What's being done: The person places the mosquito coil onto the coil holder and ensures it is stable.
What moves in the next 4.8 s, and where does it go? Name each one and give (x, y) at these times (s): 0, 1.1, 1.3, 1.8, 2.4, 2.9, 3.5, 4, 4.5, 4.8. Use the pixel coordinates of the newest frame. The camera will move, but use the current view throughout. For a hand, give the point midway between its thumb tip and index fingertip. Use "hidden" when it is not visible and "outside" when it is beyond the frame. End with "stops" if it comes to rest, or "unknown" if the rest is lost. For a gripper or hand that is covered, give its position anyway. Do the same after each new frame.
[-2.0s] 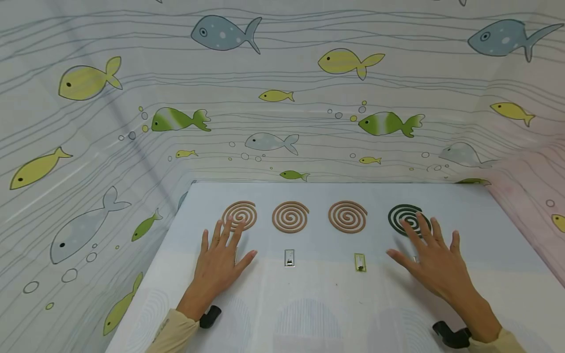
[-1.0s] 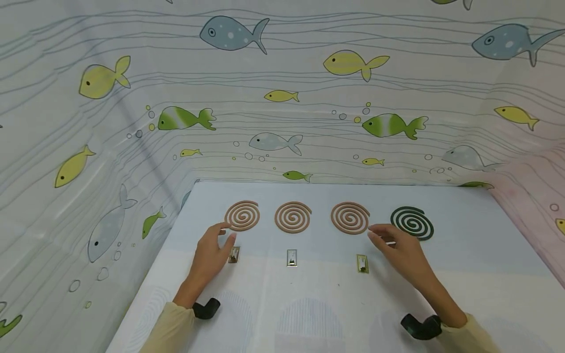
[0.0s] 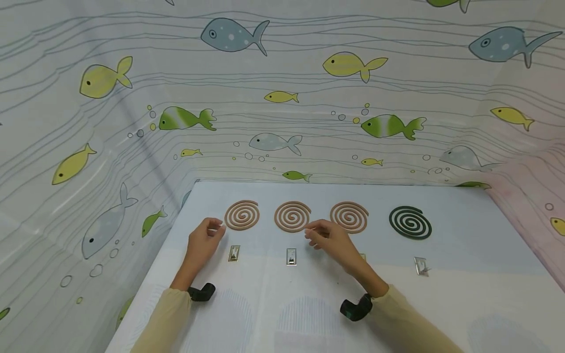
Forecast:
brown spiral mosquito coil: (243, 216) (243, 216) (243, 216) (242, 214) (242, 215) (240, 217) (236, 218) (241, 220) (238, 222) (238, 227)
right hand: (300, 232) (254, 222) (250, 221) (247, 220) (249, 219) (244, 221) (244, 220) (242, 220) (239, 223) (238, 227)

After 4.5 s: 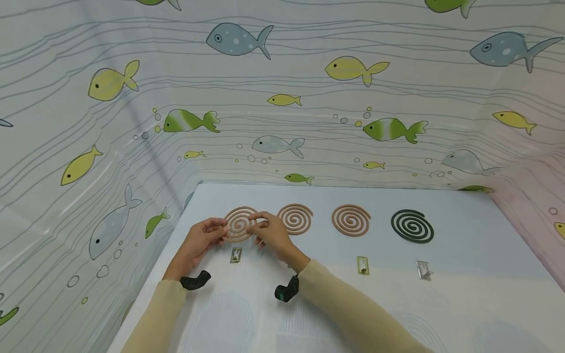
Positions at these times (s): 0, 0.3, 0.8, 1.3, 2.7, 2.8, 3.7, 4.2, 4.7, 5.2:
brown spiral mosquito coil: (240, 224) (240, 228) (238, 233) (238, 238) (233, 252) stops
left hand: (222, 226) (222, 230) (221, 235) (221, 240) (219, 255) stops
right hand: (241, 224) (240, 228) (240, 234) (240, 240) (232, 256) (232, 256) (229, 256) stops

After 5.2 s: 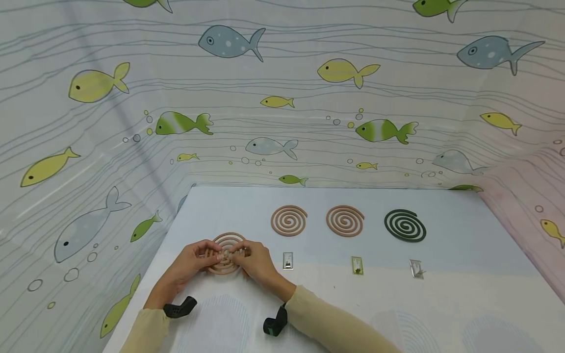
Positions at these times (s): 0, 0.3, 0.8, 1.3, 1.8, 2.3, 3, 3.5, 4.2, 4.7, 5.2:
left hand: (216, 257) (216, 256) (215, 255) (216, 256) (214, 258) (213, 257) (214, 259) (213, 259) (205, 254) (208, 242) (226, 232)
right hand: (223, 256) (223, 257) (223, 257) (225, 257) (222, 258) (223, 256) (224, 259) (224, 259) (228, 256) (237, 248) (253, 235)

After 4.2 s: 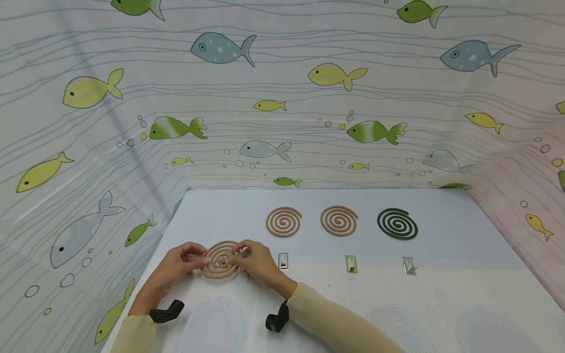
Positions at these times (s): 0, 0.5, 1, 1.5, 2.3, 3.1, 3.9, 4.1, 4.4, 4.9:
left hand: (201, 257) (203, 245) (221, 235) (239, 226) (257, 221) (264, 222) (266, 225) (266, 224) (267, 222) (267, 214)
right hand: (224, 258) (232, 250) (248, 237) (273, 228) (287, 221) (291, 221) (292, 222) (290, 221) (290, 217) (290, 212)

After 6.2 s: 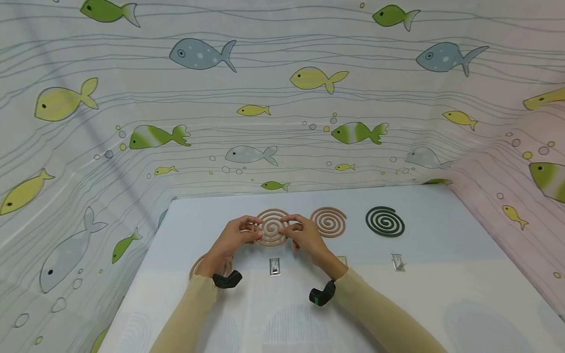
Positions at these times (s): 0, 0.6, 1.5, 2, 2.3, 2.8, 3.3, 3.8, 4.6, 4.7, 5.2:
brown spiral mosquito coil: (272, 227) (270, 231) (270, 240) (271, 246) (272, 250) (273, 256) (273, 261) (274, 264) stops
left hand: (257, 229) (255, 234) (255, 244) (257, 249) (257, 253) (257, 259) (258, 265) (260, 267) stops
right hand: (275, 226) (272, 230) (273, 239) (275, 244) (275, 249) (275, 256) (275, 261) stops

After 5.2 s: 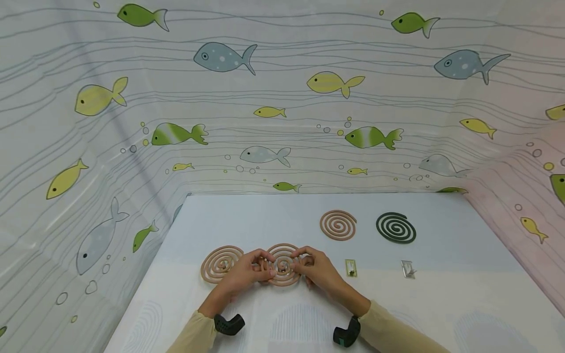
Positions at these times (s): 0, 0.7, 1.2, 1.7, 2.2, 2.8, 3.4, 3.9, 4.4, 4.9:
left hand: (269, 269) (270, 269) (269, 265) (267, 258) (268, 250) (282, 236) (298, 228) (308, 225) (316, 223) (320, 224)
right hand: (285, 263) (285, 264) (285, 262) (290, 258) (295, 253) (310, 243) (326, 237) (338, 233) (345, 231) (347, 228)

